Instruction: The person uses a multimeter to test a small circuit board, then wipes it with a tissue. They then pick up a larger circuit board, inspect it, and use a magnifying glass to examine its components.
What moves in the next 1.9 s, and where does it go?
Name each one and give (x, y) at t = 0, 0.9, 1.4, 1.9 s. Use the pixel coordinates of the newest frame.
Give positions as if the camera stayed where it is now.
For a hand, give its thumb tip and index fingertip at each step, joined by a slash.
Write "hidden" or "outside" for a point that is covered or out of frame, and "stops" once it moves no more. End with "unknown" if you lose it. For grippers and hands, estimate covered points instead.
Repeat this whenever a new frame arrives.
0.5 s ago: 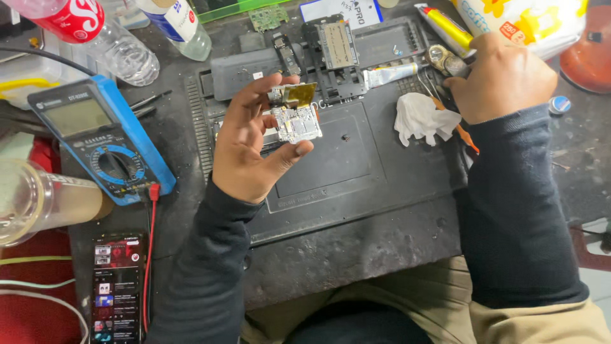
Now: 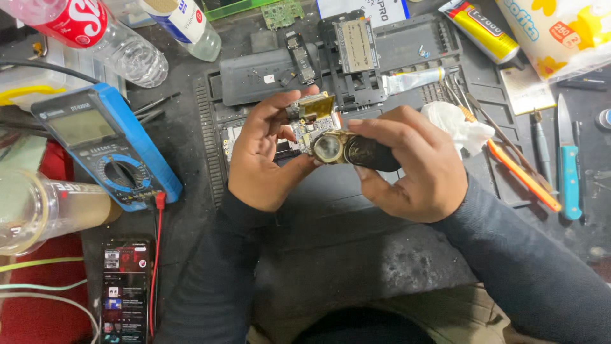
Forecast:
black and brass magnifying glass: (352, 151) (362, 148) stops
left hand: (322, 157)/(297, 104) (333, 166)/(304, 114) stops
right hand: (366, 167)/(362, 128) (352, 167)/(359, 126) stops

